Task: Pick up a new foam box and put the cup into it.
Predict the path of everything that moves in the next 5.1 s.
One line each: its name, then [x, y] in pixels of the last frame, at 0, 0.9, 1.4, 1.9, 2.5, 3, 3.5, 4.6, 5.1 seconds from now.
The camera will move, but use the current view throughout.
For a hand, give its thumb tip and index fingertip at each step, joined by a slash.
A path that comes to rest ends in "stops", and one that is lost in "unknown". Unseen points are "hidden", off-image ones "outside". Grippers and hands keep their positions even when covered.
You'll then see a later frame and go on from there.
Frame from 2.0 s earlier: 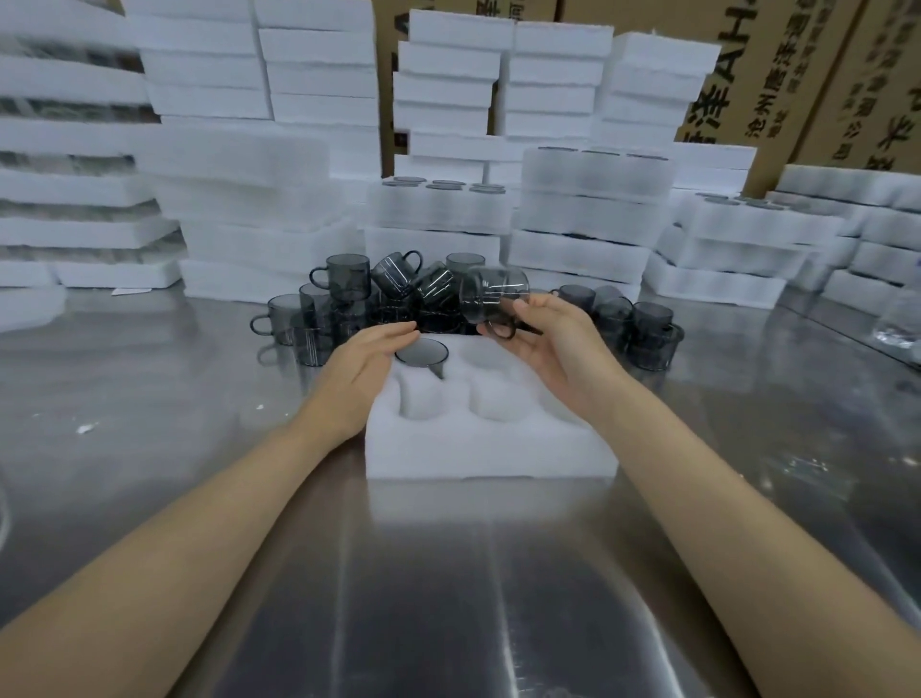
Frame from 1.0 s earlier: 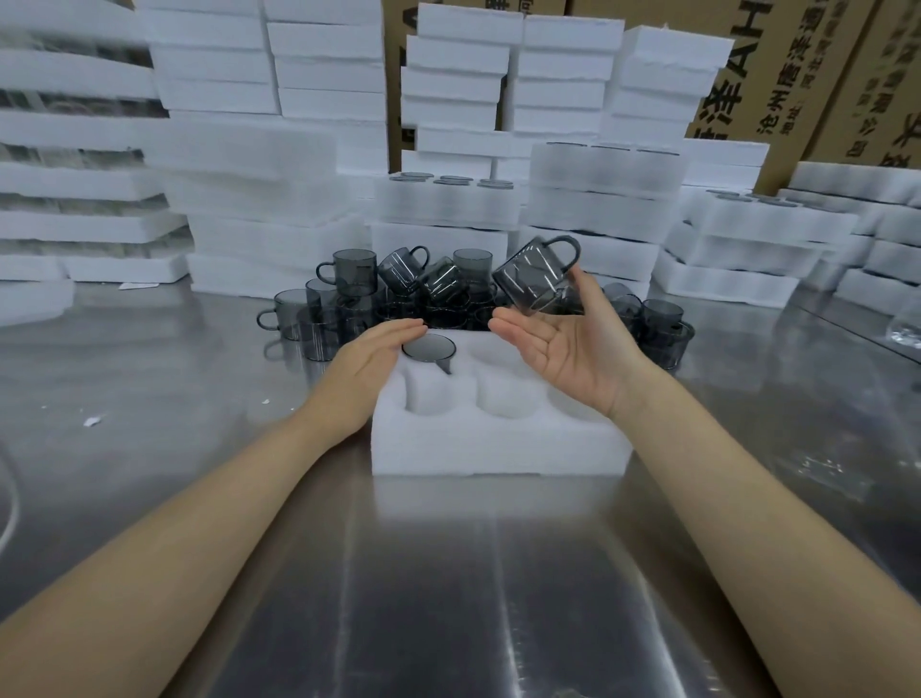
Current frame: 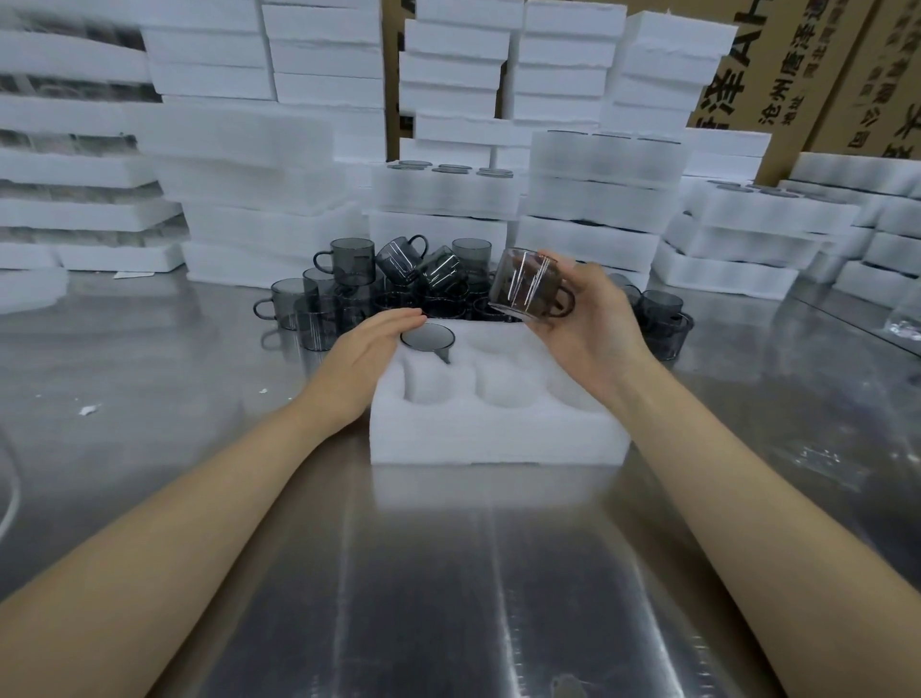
smoky glass cup: [525, 285] [495, 325] [488, 332] [483, 337] [484, 338] [484, 339] [495, 341] stops
smoky glass cup: [443, 269] [443, 269] [443, 269] [441, 267] [438, 265] [448, 243] [474, 278] [565, 322] [557, 328]
left hand: [398, 335]/[424, 319] [396, 333]/[424, 318] [432, 286]/[428, 277] [453, 286]/[458, 247] [429, 285]/[430, 284] [443, 265]/[444, 268] [469, 308]/[477, 284] [470, 326]/[499, 317] [470, 327]/[494, 323]
right hand: [549, 266]/[531, 256] [485, 328]/[506, 344] [484, 330]/[504, 343] [482, 338]/[498, 360] [477, 355]/[470, 328] [489, 329]/[498, 363] [471, 337]/[496, 282] [555, 301]/[571, 289] [535, 327]/[542, 289]

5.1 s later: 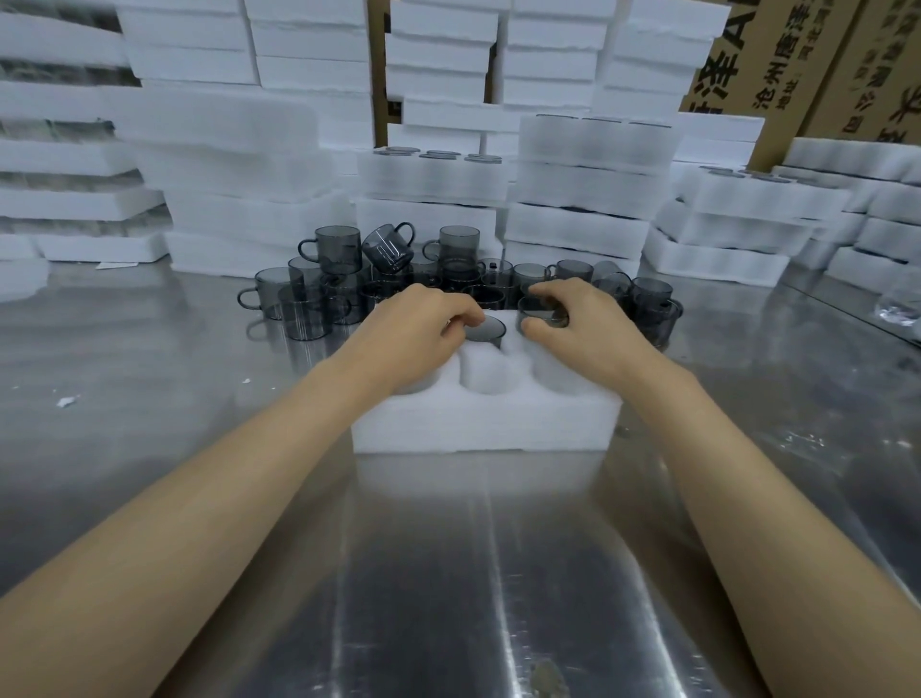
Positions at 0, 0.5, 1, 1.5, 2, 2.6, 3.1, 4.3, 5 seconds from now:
smoky glass cup: [543, 315] [528, 326] [530, 327] [530, 329] hidden hidden [543, 328] stops
smoky glass cup: [338, 248] [338, 248] [340, 244] [351, 233] [434, 329] [431, 296] [408, 339] [399, 372] [404, 363]
left hand: [455, 314]/[480, 310] [455, 310]/[479, 304] [343, 250]/[350, 263] [337, 238]/[360, 236] [401, 326]/[431, 302] [396, 357]/[405, 311] [374, 376]/[422, 310] [392, 370]/[412, 304] [393, 230]/[365, 209]
right hand: [521, 313]/[529, 276] [504, 329]/[516, 299] [504, 332]/[516, 302] [505, 332]/[514, 300] [513, 307]/[516, 258] [439, 320]/[457, 319] [407, 363]/[426, 354] [407, 427]/[386, 353] [399, 406]/[383, 352]

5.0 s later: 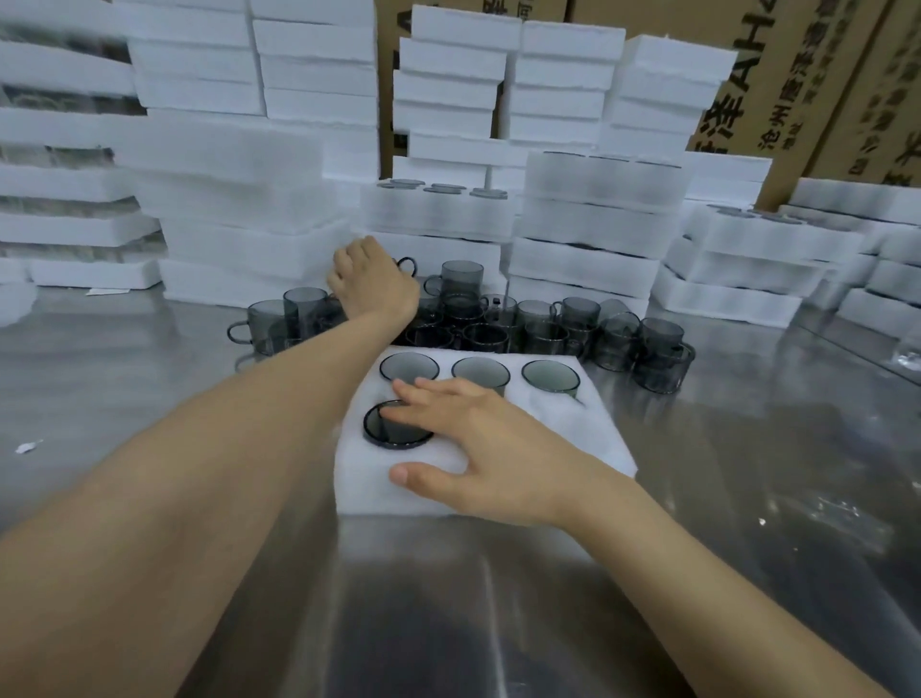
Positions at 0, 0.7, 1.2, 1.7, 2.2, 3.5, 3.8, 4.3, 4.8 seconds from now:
smoky glass cup: [393, 276] [414, 227] [508, 340] [497, 342] [492, 399] [488, 429] stops
smoky glass cup: [462, 279] [462, 279] [462, 279] [462, 279] [462, 279] [462, 279] [462, 279] [456, 251] [554, 357]
left hand: [394, 265]/[366, 242] [401, 235]/[418, 193] [468, 350]/[501, 335] [434, 312]/[465, 310] [449, 378]/[473, 365] [467, 371]/[495, 367] [471, 369]/[498, 372] [451, 366]/[493, 366] [435, 364]/[480, 370]
right hand: [391, 466]/[376, 402] [440, 365]/[419, 355] [534, 306]/[510, 300] [495, 315]/[523, 330] [467, 340]/[494, 384] [533, 329]/[511, 308] [495, 272]/[475, 259] [463, 244]/[464, 247] [573, 323]/[567, 323]

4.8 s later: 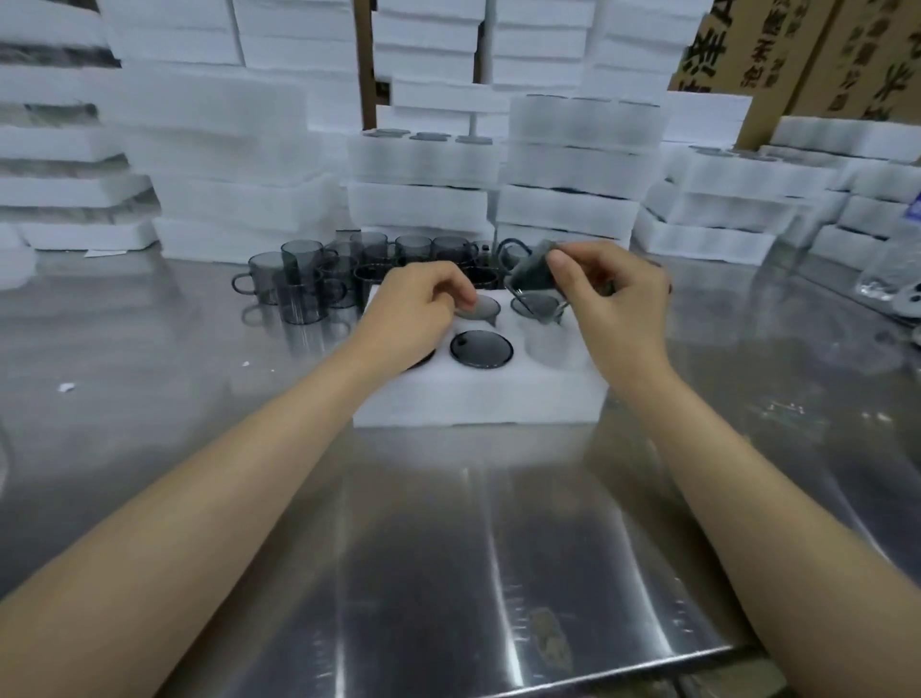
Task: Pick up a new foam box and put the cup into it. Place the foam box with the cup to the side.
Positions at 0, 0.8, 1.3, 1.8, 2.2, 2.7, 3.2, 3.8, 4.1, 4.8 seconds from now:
white six-slot foam box: [481, 360] [481, 360] [481, 360] [481, 360] [481, 360] [475, 291] [476, 293] [456, 283] [436, 182] [418, 112]
smoky glass cup: [479, 307] [479, 307] [479, 307] [479, 307] [479, 307] [477, 252] [482, 268] [448, 234] [447, 129] [420, 87]
smoky glass cup: [537, 307] [537, 307] [537, 307] [537, 307] [537, 307] [553, 251] [556, 269] [519, 228] [520, 143] hidden
smoky glass cup: [420, 357] [420, 357] [420, 357] [420, 357] [420, 357] [404, 339] [405, 348] [374, 304] [353, 154] [359, 78]
smoky glass cup: [481, 348] [481, 348] [481, 348] [481, 348] [481, 348] [478, 337] [474, 344] [455, 301] [448, 177] hidden
smoky glass cup: [538, 282] [552, 336] [554, 342] [542, 349] [557, 349] [548, 336] [540, 343] [534, 294] [537, 193] hidden
left hand: [432, 298]/[473, 301] [432, 303]/[474, 307] [434, 304]/[475, 309] [436, 305]/[478, 310] [339, 287]/[354, 256] [385, 287]/[381, 257] [426, 332]/[361, 255] [360, 267]/[386, 271] [325, 262]/[383, 285] [350, 271]/[402, 301]
right hand: [554, 250]/[549, 251] [542, 289]/[555, 304] [546, 263]/[554, 313] [511, 317]/[490, 305] [585, 278]/[582, 322] [565, 278]/[556, 259] [534, 317]/[573, 271] [543, 298]/[537, 247] [546, 198]/[532, 180] [487, 146]/[462, 90]

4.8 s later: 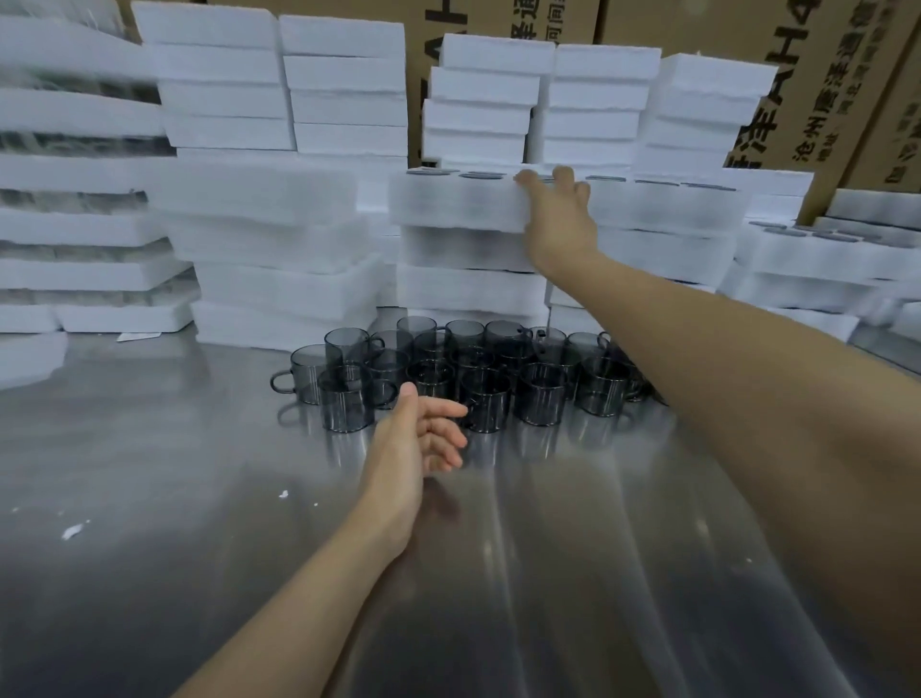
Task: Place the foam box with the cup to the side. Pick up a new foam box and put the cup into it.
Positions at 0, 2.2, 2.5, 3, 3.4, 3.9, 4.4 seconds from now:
white six-slot foam box: [250, 190] [527, 475] [550, 513] [576, 514] [603, 530] [596, 514] [604, 524]
smoky glass cup: [734, 374] [734, 374] [734, 374] [732, 381] [773, 373] [494, 390] [492, 400]
left hand: [408, 381]/[467, 414] [390, 404]/[425, 396] [391, 386]/[423, 398] [442, 430]/[458, 399] [464, 442]/[484, 412] [471, 432]/[465, 370] [472, 436]/[459, 365]
right hand: [554, 234]/[526, 177] [672, 551]/[648, 484] [768, 442]/[733, 396] [730, 412]/[742, 385] [762, 385]/[785, 376] [519, 412]/[537, 395] [521, 408]/[519, 399]

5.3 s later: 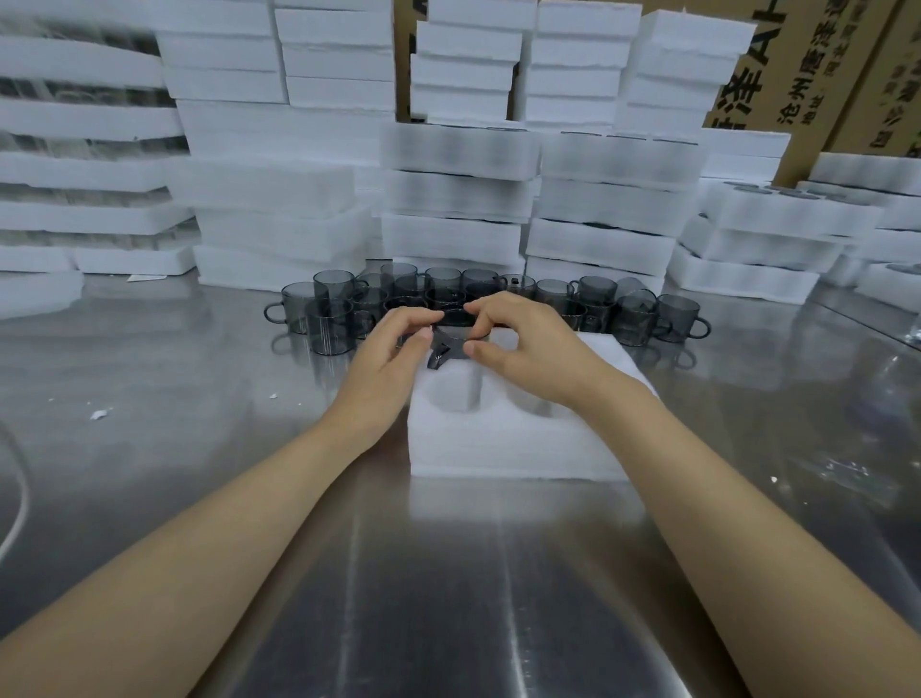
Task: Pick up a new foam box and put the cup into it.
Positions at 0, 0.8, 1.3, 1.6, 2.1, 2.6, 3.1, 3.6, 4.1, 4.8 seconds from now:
smoky glass cup: [675, 318] [674, 317] [674, 316] [676, 318] [675, 233] [522, 294] [574, 263] [576, 291] [540, 308] [533, 327]
left hand: [424, 329]/[445, 315] [428, 341]/[450, 332] stops
right hand: [469, 344]/[479, 348] [659, 304]/[640, 294] [677, 344]/[683, 296] [693, 336]/[696, 323] [638, 238]/[671, 258] [526, 303]/[549, 318] [574, 285]/[572, 286] [549, 287]/[555, 281] [524, 330]/[527, 309] [521, 346]/[513, 308]

